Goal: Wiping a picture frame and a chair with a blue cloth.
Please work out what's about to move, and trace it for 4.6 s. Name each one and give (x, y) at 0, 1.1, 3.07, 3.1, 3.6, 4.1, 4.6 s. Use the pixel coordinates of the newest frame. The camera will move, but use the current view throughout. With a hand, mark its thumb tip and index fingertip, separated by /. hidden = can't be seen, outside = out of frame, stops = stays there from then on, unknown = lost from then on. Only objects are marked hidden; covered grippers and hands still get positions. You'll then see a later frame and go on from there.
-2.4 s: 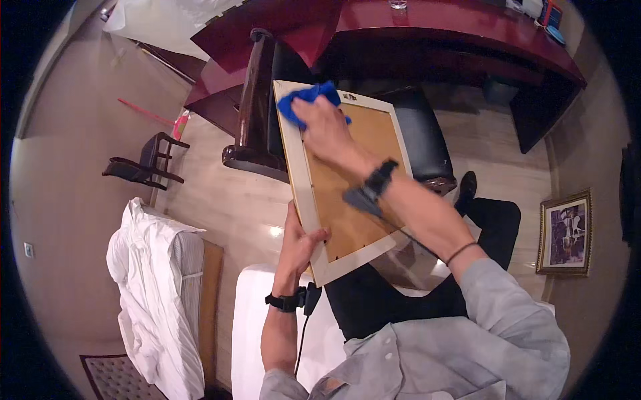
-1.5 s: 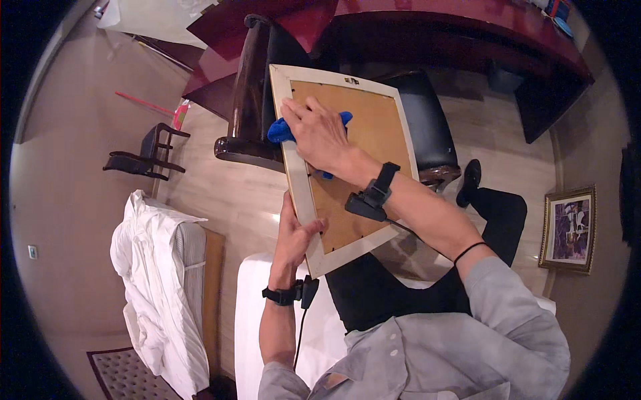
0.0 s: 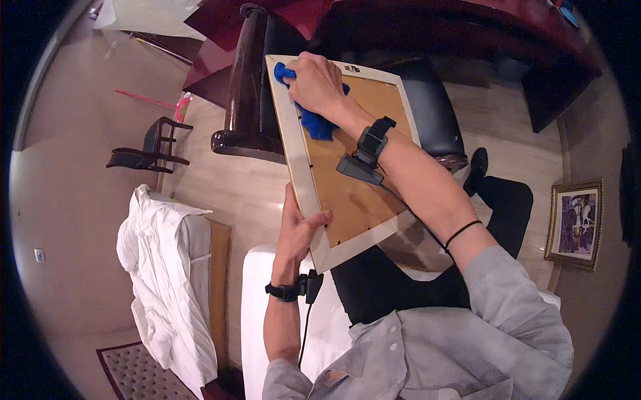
gold picture frame with brown backing: (349, 155) (359, 158) (377, 164) (377, 164) (377, 162) (376, 159) (377, 156)
blue cloth: (314, 118) (293, 174) (395, 213) (376, 218) (389, 225) (440, 209) (450, 201)
left hand: (330, 218)/(313, 183) (291, 253)/(313, 230) (321, 223)/(313, 207) (319, 224)/(312, 209) (317, 227)/(311, 209) (313, 229)/(311, 214) (309, 228)/(306, 212)
right hand: (291, 84)/(290, 79) (303, 180)/(298, 172) (400, 227)/(399, 220) (381, 233)/(382, 229) (394, 242)/(391, 230) (439, 219)/(439, 208) (446, 206)/(448, 200)

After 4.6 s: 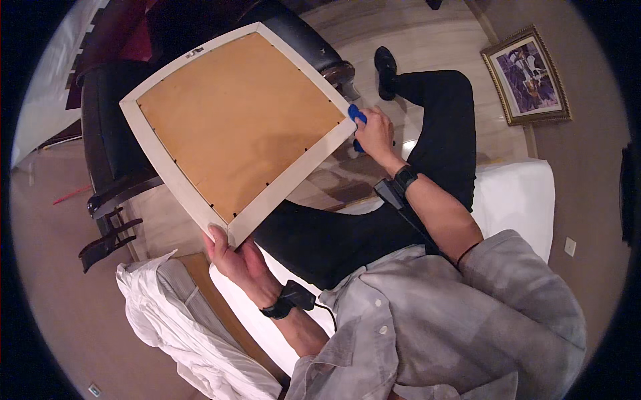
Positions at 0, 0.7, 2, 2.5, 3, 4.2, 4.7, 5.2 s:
gold picture frame with brown backing: (238, 122) (240, 122) (234, 121) (228, 107) (234, 104) (240, 115) (240, 117) (272, 101)
blue cloth: (357, 118) (316, 159) (327, 100) (327, 90) (335, 99) (296, 49) (336, 100) (378, 116)
left hand: (208, 228)/(206, 213) (208, 230)/(205, 216) (210, 208)/(200, 204) (213, 200)/(198, 196) (210, 198)/(194, 194) (220, 211)/(201, 209) (219, 208)/(202, 207) (244, 178)/(236, 177)
right hand: (354, 125)/(354, 118) (322, 170)/(318, 159) (328, 98)/(331, 93) (314, 72)/(316, 68) (334, 96)/(335, 92) (281, 28)/(285, 26) (340, 95)/(339, 95) (376, 85)/(359, 83)

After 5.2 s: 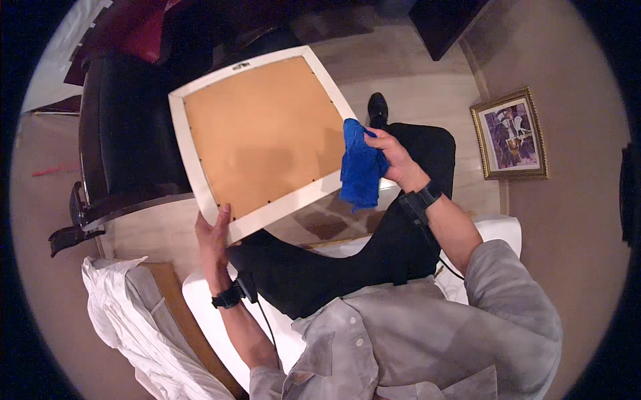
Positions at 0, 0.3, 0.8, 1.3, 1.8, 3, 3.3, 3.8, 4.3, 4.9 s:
gold picture frame with brown backing: (265, 135) (294, 145) (307, 141) (297, 150) (295, 149) (295, 147) (294, 146) (293, 148) (303, 147) (301, 145)
blue cloth: (361, 166) (348, 145) (360, 87) (332, 77) (302, 58) (310, 80) (281, 83) (322, 69) (278, 102) (255, 113)
left hand: (228, 203)/(220, 200) (253, 208)/(247, 205) (263, 201)/(263, 200) (267, 188)/(249, 187) (281, 140)/(271, 128) unknown
right hand: (363, 136)/(348, 132) (356, 120)/(342, 115) (358, 67)/(361, 61) (295, 71)/(297, 69) (299, 60)/(300, 57) (282, 87)/(282, 84) (286, 84)/(288, 81) (320, 51)/(324, 48) (251, 117)/(251, 115) (234, 136)/(234, 135)

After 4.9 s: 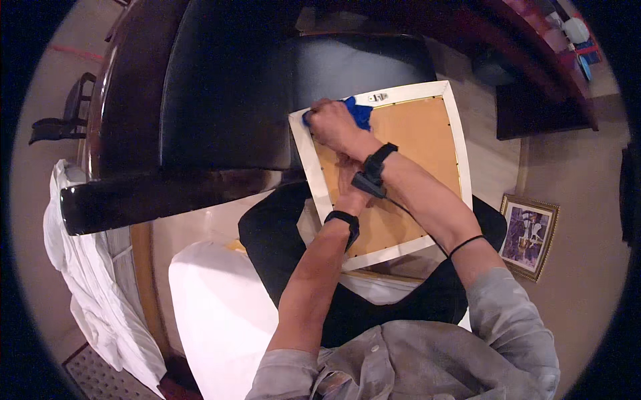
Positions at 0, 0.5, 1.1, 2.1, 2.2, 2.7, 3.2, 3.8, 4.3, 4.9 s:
gold picture frame with brown backing: (386, 175) (384, 175) (383, 176) (381, 173) (384, 173) (377, 172) (384, 176) (372, 169) (396, 168) (405, 165)
blue cloth: (355, 113) (342, 116) (343, 115) (343, 119) (371, 112) (399, 117) (418, 107) (414, 112) (350, 156) (332, 132)
left hand: (382, 167)/(372, 144) (377, 160)/(369, 136) (375, 159)/(371, 136) (378, 164)/(369, 142) (383, 167)/(378, 146) (375, 156)/(370, 142) (374, 156)/(371, 141) (321, 208)/(311, 205) (348, 205)/(342, 205) (362, 203)/(348, 206)
right hand: (317, 123)/(316, 121) (305, 127)/(305, 122) (306, 124)/(305, 116) (301, 124)/(303, 121) (333, 121)/(336, 120) (399, 96)/(397, 89) (425, 83)/(425, 81) (406, 129)/(405, 104) (355, 164)/(347, 147) (336, 139)/(335, 133)

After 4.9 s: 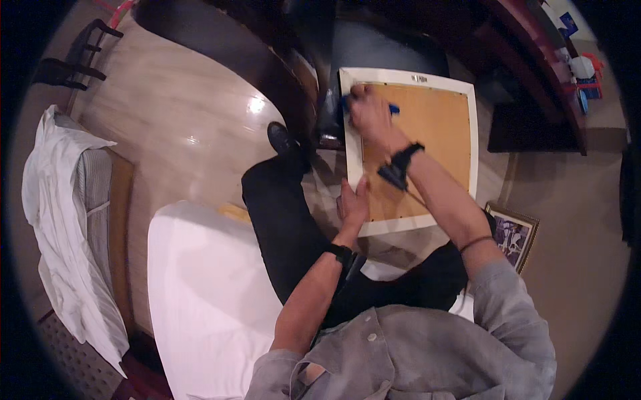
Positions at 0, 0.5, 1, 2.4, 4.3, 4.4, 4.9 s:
gold picture frame with brown backing: (413, 150) (412, 151) (411, 149) (412, 147) (489, 151) (491, 145) (467, 114)
blue cloth: (353, 104) (382, 109) (347, 122) (371, 220) (561, 86) (567, 93) (406, 182)
left hand: (367, 179)/(350, 182) (366, 179)/(347, 179) (341, 174)/(357, 178) (363, 186)/(360, 175) (367, 188)/(337, 154) (380, 170)/(356, 148) (347, 189)/(330, 178)
right hand: (355, 112)/(355, 106) (354, 116)/(351, 110) (358, 131)/(351, 125) (377, 229)/(372, 217) (557, 84)/(575, 76) (581, 92)/(576, 75) (336, 256)/(354, 221)

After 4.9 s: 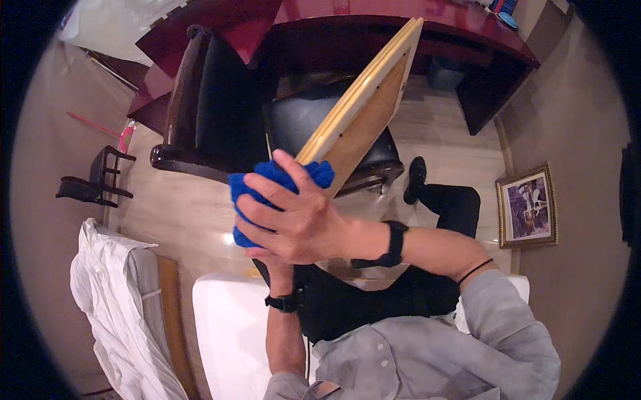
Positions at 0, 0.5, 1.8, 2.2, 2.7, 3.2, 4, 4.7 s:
gold picture frame with brown backing: (351, 125) (336, 151) (381, 152) (375, 138) (371, 140) (363, 124) (371, 147) (365, 125)
blue cloth: (272, 192) (362, 82) (420, 51) (350, 210) (415, 35) outside (299, 283) (324, 219)
left hand: (286, 217)/(274, 214) (305, 198)/(292, 205) (357, 233)/(349, 229) (346, 232)/(336, 229) (337, 227)/(323, 227) (290, 231)/(291, 235) (323, 230)/(310, 225) (308, 227)/(300, 221)
right hand: (252, 243)/(241, 217) (328, 129)/(333, 117) (413, 54)/(427, 42) (338, 255)/(344, 242) (416, 34)/(421, 29) outside (299, 309)/(300, 280) (314, 177)/(312, 166)

